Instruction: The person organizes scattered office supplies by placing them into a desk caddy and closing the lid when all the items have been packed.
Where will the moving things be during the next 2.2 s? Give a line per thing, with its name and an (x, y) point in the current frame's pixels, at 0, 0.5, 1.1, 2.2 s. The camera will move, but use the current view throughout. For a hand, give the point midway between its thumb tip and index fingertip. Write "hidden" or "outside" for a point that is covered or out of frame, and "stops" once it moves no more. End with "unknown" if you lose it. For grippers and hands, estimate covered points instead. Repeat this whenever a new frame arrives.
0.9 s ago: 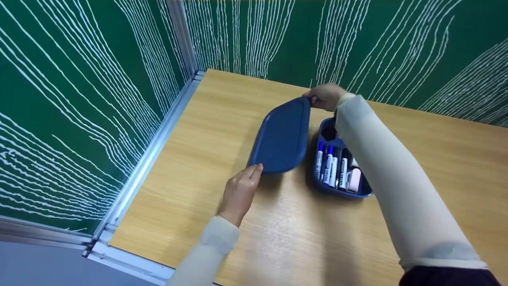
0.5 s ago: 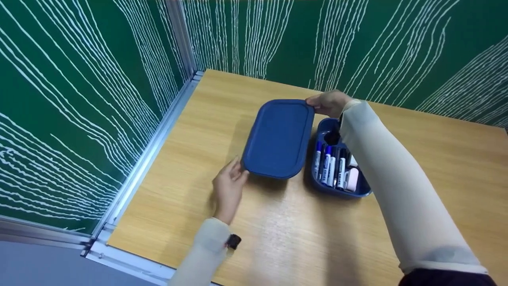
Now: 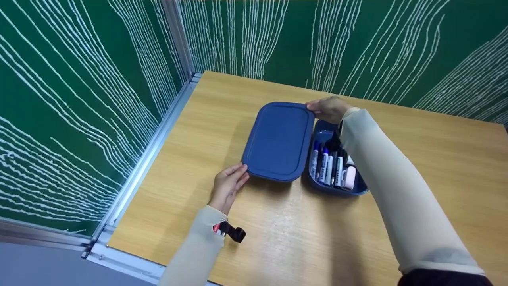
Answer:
blue plastic lid: (279, 141) (311, 146) (338, 153) (340, 154)
left hand: (256, 164) (290, 170) (319, 177) (323, 177)
right hand: (316, 105) (346, 111) (372, 119) (374, 125)

